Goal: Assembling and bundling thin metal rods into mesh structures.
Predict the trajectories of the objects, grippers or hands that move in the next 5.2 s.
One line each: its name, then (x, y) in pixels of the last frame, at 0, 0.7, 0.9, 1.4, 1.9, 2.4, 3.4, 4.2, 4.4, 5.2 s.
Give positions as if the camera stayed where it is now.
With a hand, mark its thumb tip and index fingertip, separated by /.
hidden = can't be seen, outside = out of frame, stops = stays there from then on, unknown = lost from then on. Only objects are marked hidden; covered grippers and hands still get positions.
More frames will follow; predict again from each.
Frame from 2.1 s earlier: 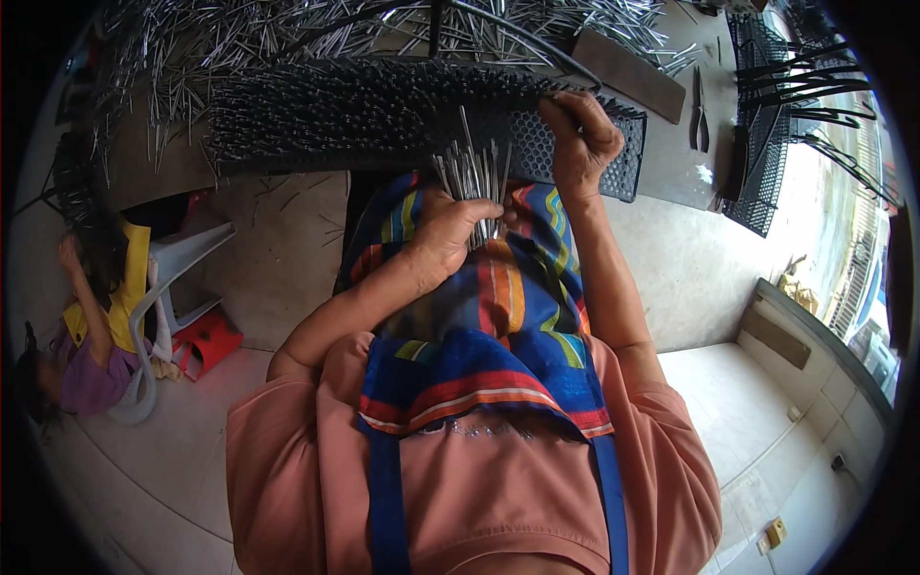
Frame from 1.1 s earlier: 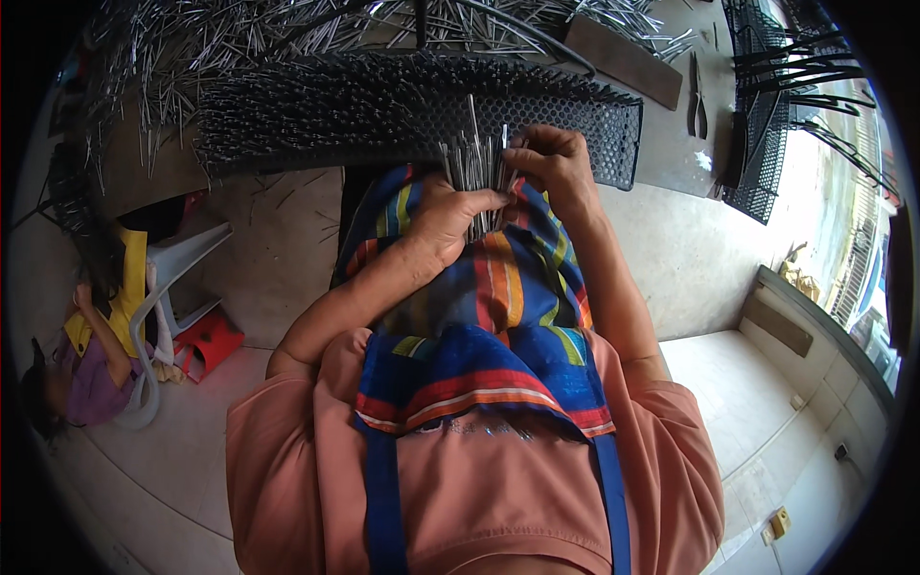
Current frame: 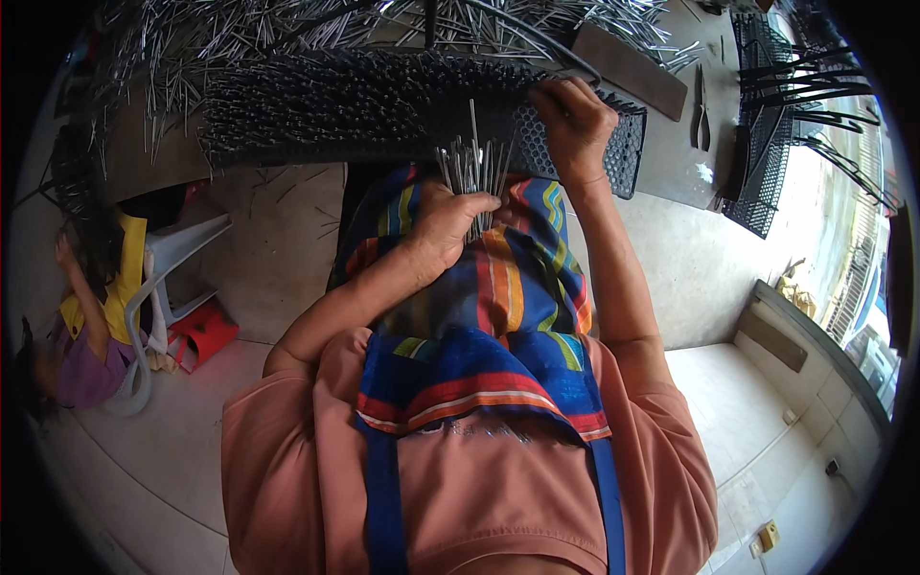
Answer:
bundle of thin metal rods: (476, 180) (472, 174) (474, 175) (483, 178) (496, 193) (456, 196) (445, 183) stops
left hand: (497, 199)/(502, 180) (506, 191)/(509, 174) (499, 191)/(499, 179) (505, 198)/(511, 185) (514, 217)/(522, 197) (474, 215)/(481, 195) (471, 201)/(471, 174) (469, 201)/(468, 178) stops
right hand: (538, 95)/(544, 88) (521, 154)/(523, 155) (580, 105)/(586, 100) (559, 108)/(566, 101) (521, 138)/(527, 131) (514, 107)/(518, 99) (471, 157)/(472, 153) (482, 110)/(481, 100) (485, 94)/(487, 81) (525, 116)/(528, 113)

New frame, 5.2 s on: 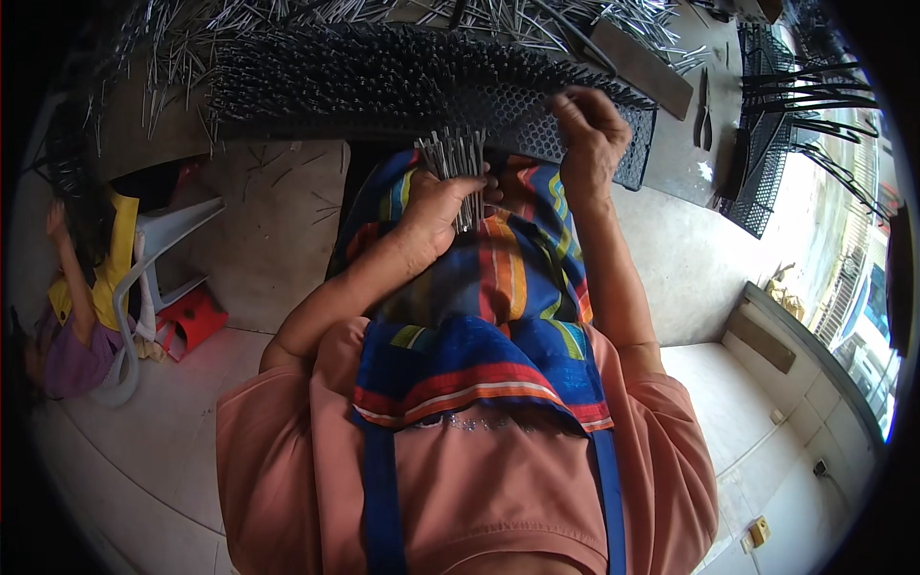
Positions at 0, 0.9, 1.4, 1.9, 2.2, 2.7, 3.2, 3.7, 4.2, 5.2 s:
bundle of thin metal rods: (459, 167) (473, 166) (473, 167) (472, 161) (479, 162) (491, 171) (480, 183) (482, 166) (482, 167) (477, 160)
left hand: (485, 181)/(486, 165) (498, 189)/(502, 169) (497, 187)/(502, 167) (498, 178)/(500, 157) (508, 178)/(514, 163) (515, 189)/(521, 173) (502, 206)/(509, 190) (507, 188)/(514, 168) (507, 187)/(514, 167) (509, 175)/(515, 160)
right hand: (546, 101)/(550, 98) (542, 83)/(549, 77) (531, 89)/(533, 79) (529, 84)/(530, 70) (515, 144)/(516, 141) (523, 145)/(522, 148) (568, 88)/(575, 85) (562, 80)/(567, 77) (546, 83)/(549, 77) (554, 125)/(556, 127)

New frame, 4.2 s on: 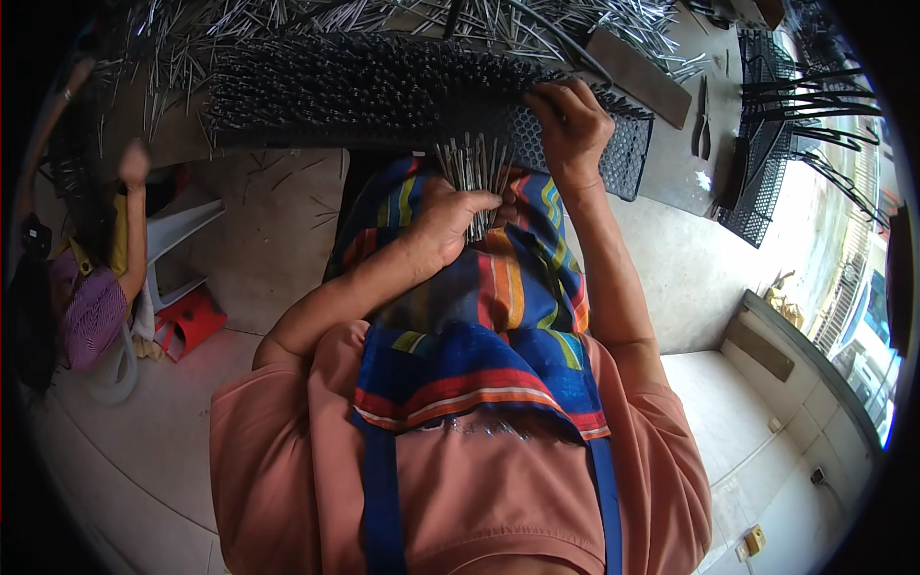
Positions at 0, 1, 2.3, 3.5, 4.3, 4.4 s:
bundle of thin metal rods: (474, 177) (470, 170) (443, 183) (451, 182) (437, 182) (438, 182)
left hand: (499, 198)/(507, 178) (502, 185)/(508, 171) (472, 195)/(475, 179) (480, 192)/(487, 175) (467, 192)/(471, 174) (468, 193)/(473, 175)
right hand: (540, 93)/(542, 87) (547, 135)/(549, 137) (518, 118)/(521, 126) (482, 162)/(486, 167) (492, 86)/(501, 81) (491, 85)/(501, 80)

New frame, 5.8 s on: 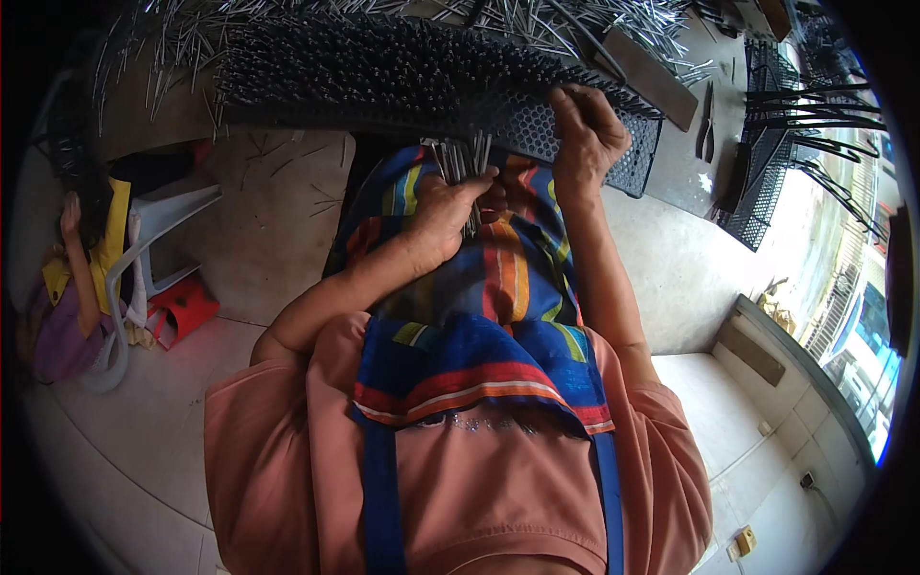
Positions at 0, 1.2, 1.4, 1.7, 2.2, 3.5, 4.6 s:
bundle of thin metal rods: (461, 172) (469, 169) (471, 166) (470, 168) (468, 166) (479, 164) (494, 175)
left hand: (489, 175)/(496, 169) (501, 181)/(508, 169) (508, 173)/(515, 160) (506, 177)/(510, 162) (497, 176)/(506, 164) (508, 171)/(515, 160) (509, 196)/(523, 180)
right hand: (554, 95)/(556, 94) (522, 83)/(528, 76) (531, 85)/(533, 76) (517, 86)/(521, 74) (519, 81)/(529, 79) (543, 92)/(548, 86) (582, 102)/(589, 99)

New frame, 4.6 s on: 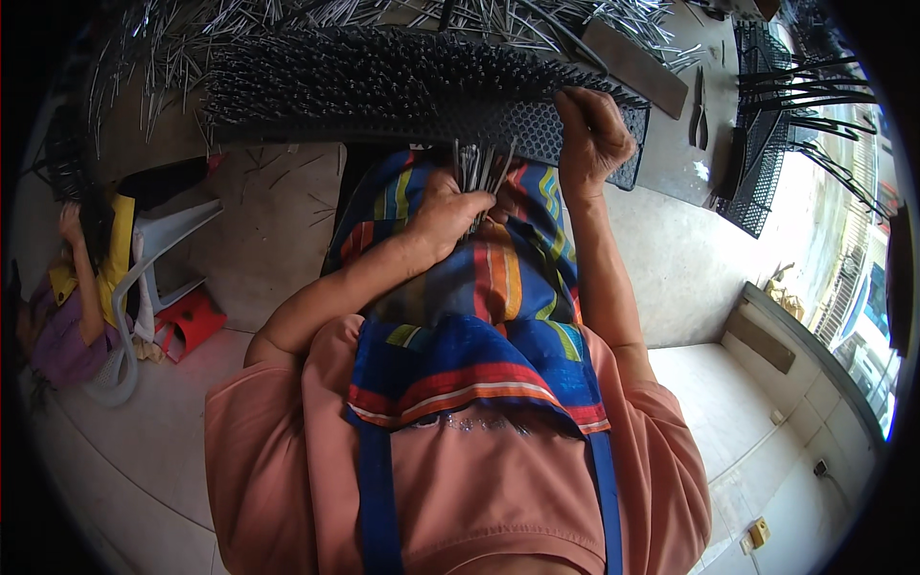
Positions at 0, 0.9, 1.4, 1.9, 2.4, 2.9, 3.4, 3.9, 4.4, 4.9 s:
bundle of thin metal rods: (479, 178) (472, 169) (477, 171) (474, 187) (470, 176) (451, 175) (449, 178) (448, 178) (441, 175) (458, 181)
left hand: (495, 198)/(508, 182) (498, 179)/(509, 165) (505, 180)/(513, 161) (490, 197)/(499, 187) (490, 190)/(500, 175) (485, 185)/(490, 172) (468, 187)/(473, 178) (473, 183)/(477, 172) (472, 181)/(480, 166) (479, 196)/(489, 184)
right hand: (562, 98)/(568, 95) (540, 93)/(545, 87) (518, 136)/(524, 143) (577, 99)/(583, 95) (554, 104)/(558, 96) (514, 151)/(513, 155) (493, 95)/(497, 88) (481, 93)/(477, 77) (506, 137)/(505, 140) (515, 95)/(520, 91)

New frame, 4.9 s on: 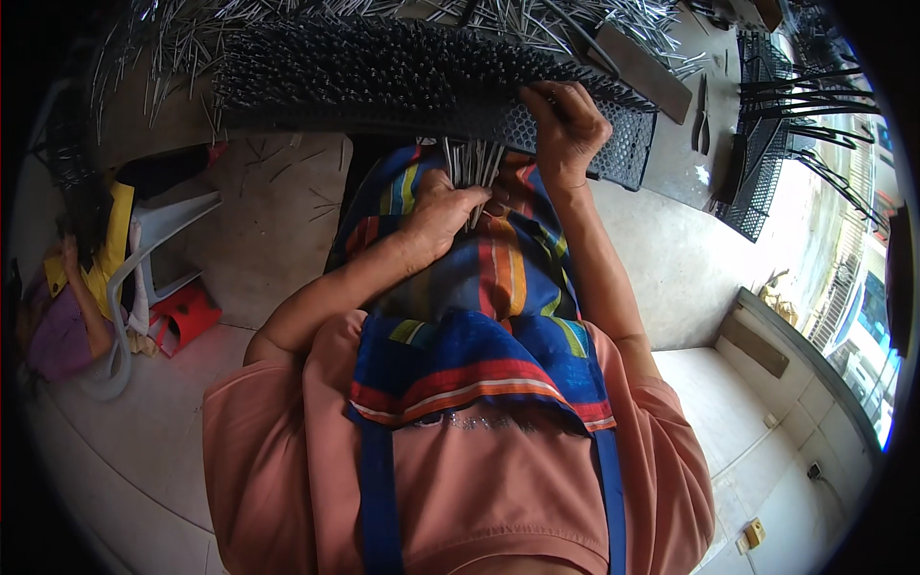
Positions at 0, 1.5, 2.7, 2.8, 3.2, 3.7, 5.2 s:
bundle of thin metal rods: (471, 175) (469, 167) (479, 176) (478, 174) (478, 167) (447, 176) (447, 173)
left hand: (492, 191)/(503, 179) (497, 177)/(505, 165) (503, 190)/(510, 173) (504, 188)/(512, 168) (504, 180)/(511, 162) (468, 186)/(474, 170) (472, 182)/(476, 167)
right hand: (532, 93)/(538, 89) (538, 138)/(537, 143) (553, 105)/(559, 100) (549, 107)/(556, 103) (554, 98)/(562, 91) (523, 121)/(523, 120) (476, 152)/(477, 151)

